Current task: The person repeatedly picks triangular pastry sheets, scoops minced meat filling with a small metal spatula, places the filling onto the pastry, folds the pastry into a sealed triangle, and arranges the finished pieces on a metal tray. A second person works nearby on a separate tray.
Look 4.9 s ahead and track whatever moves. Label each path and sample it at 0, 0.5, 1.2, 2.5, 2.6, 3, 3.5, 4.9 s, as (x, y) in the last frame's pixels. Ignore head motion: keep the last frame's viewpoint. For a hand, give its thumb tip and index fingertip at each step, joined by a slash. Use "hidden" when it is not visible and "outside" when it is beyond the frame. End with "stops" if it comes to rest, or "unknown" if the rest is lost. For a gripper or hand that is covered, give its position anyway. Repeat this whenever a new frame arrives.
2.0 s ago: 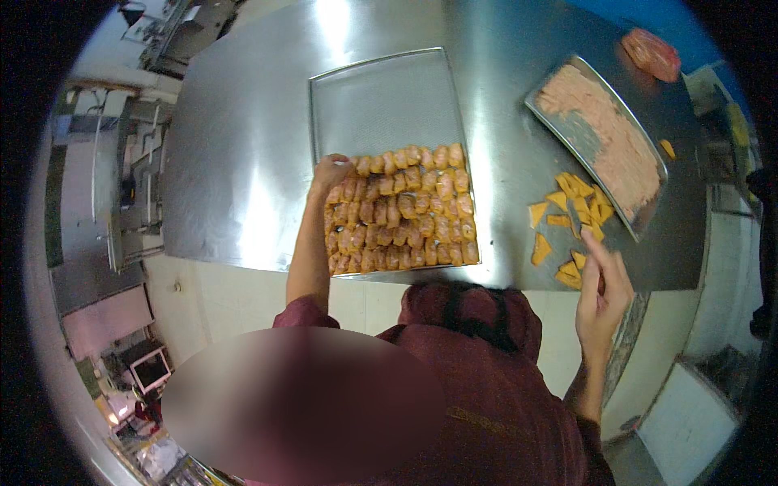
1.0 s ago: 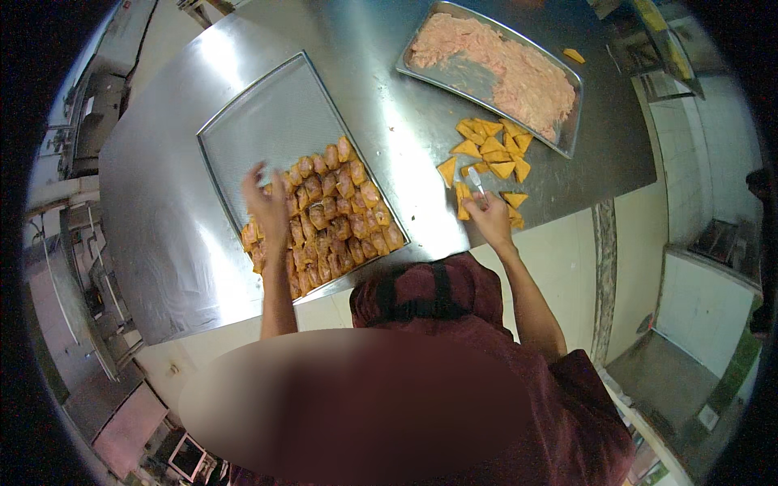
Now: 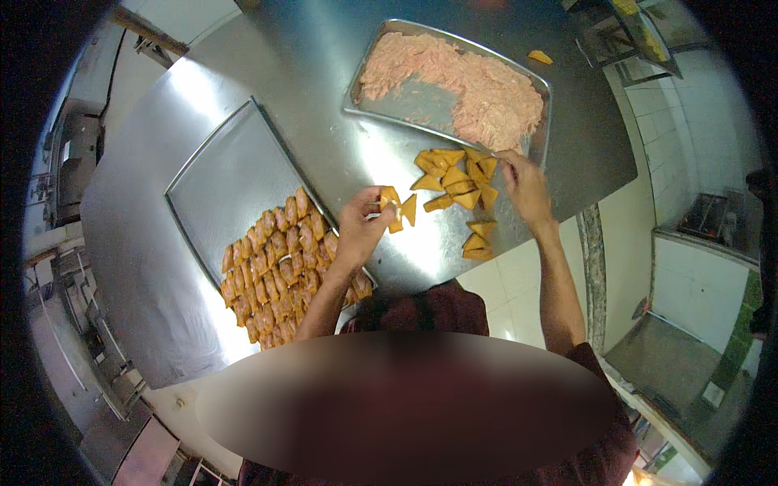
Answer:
small metal spatula: (492, 153) (491, 128) (496, 132) (465, 164) (451, 180) (429, 258) (396, 328) (367, 337)
golden triangular pastry piece: (391, 208) (377, 141) (388, 143) (421, 170) (433, 176) (381, 250) (348, 322) (308, 342)
left hand: (392, 207)/(391, 194) (379, 138)/(374, 130) (390, 140)/(387, 130) (420, 170)/(427, 157) (429, 182)/(439, 161) (330, 219)/(401, 209) (297, 273)/(393, 300) (241, 315)/(322, 308)
right hand: (505, 161)/(500, 152) (504, 138)/(496, 133) (505, 134)/(498, 132) (488, 174)/(473, 156) (484, 199)/(463, 180) (500, 282)/(451, 264) (460, 355)/(407, 350) (434, 363)/(372, 362)

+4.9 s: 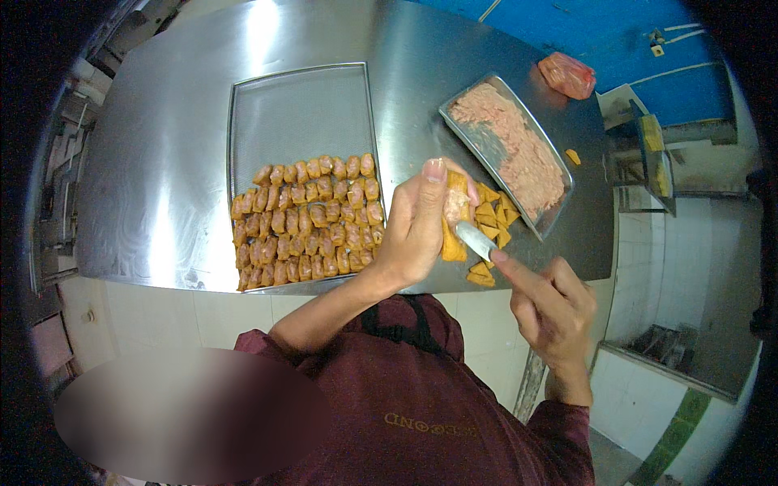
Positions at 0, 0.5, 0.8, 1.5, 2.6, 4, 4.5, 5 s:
small metal spatula: (480, 244) (494, 232) (492, 248) (474, 219) (439, 211) (477, 235) (481, 255) (485, 276)
golden triangular pastry piece: (456, 216) (461, 235) (456, 243) (439, 229) (245, 173) (254, 180) stops
left hand: (432, 159)/(472, 200) (457, 155)/(493, 218) (476, 168)/(488, 240) (448, 165)/(459, 231) (248, 168)/(245, 170) (329, 192)/(313, 175) (392, 212)/(384, 195) (442, 252)/(444, 237)
right hand: (511, 289)/(497, 253) (521, 278)/(508, 242) (529, 290)/(508, 264) (506, 261)/(488, 228) (465, 243)/(453, 218) (471, 238)/(484, 235) (478, 252)/(491, 241) (471, 281)/(484, 272)

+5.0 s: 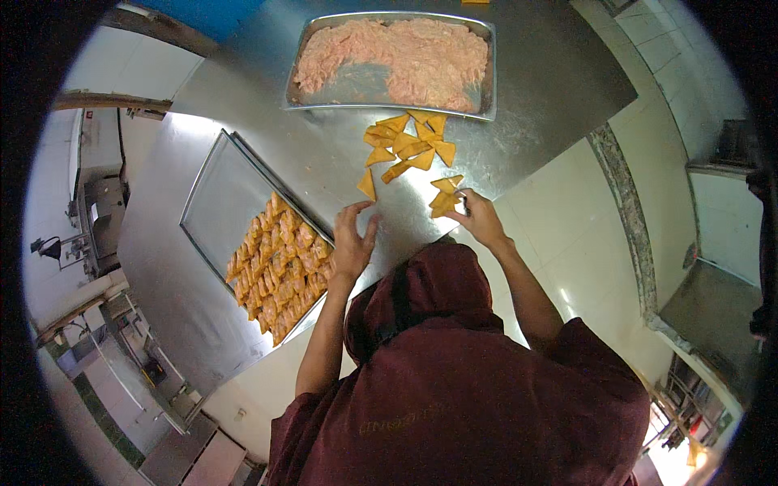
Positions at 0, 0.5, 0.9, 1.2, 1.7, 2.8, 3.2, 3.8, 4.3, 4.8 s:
small metal spatula: (461, 197) (446, 181) (431, 165) (419, 157) (414, 157) (474, 103) (468, 104) (434, 104) (383, 146) (369, 175)
golden triangular pastry piece: (441, 199) (424, 199) (414, 186) (407, 180) (410, 180) (375, 186) (366, 188) (374, 175) (374, 151) (365, 196)
left hand: (375, 219)/(368, 204) (420, 207)/(414, 198) (417, 189)/(412, 181) (411, 183)/(404, 174) (408, 178)/(405, 177) (376, 184)/(376, 180) (371, 185)/(375, 180) (376, 169)/(380, 161) (346, 141)/(373, 135) (318, 154)/(378, 174)
right hand: (447, 213)/(458, 194) (431, 210)/(442, 202) (427, 189)/(428, 184) (417, 178)/(417, 175) (413, 176)/(417, 175) (481, 99)/(479, 97) (475, 104)/(473, 106) (449, 105)/(442, 107) (423, 153)/(392, 138) (431, 172)/(379, 164)

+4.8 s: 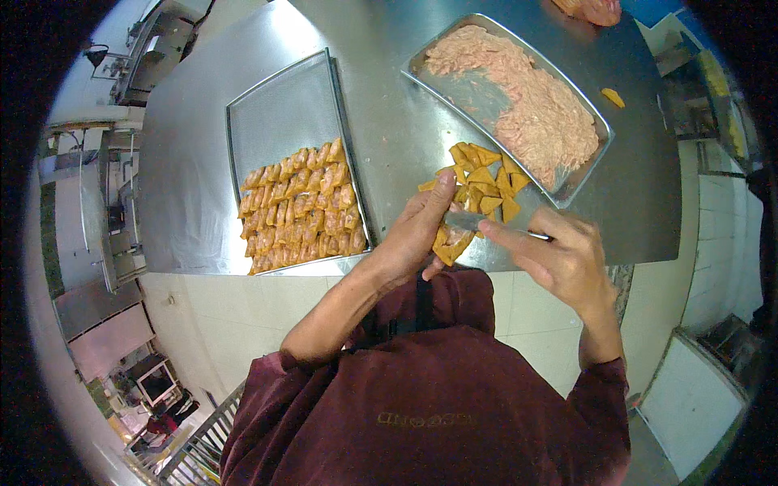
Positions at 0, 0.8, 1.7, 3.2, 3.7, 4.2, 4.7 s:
small metal spatula: (472, 222) (345, 244) (306, 249) (434, 190) (440, 208) (545, 177) (535, 166)
golden triangular pastry piece: (452, 233) (313, 226) (257, 178) hidden hidden hidden hidden
golden triangular pastry piece: (470, 228) (470, 228) (470, 228) (423, 200) (424, 209) (384, 197) (387, 199)
left hand: (439, 170)/(471, 218) (267, 197)/(334, 214) (251, 175)/(252, 179) (396, 211)/(404, 203) (421, 213)/(430, 202) (386, 195)/(395, 183) (389, 193)/(400, 194)
right hand: (518, 253)/(492, 226) (393, 282)/(346, 256) (325, 281)/(305, 259) (419, 217)/(431, 209) (429, 220)/(436, 220) (551, 183)/(549, 182) (540, 173)/(536, 171)

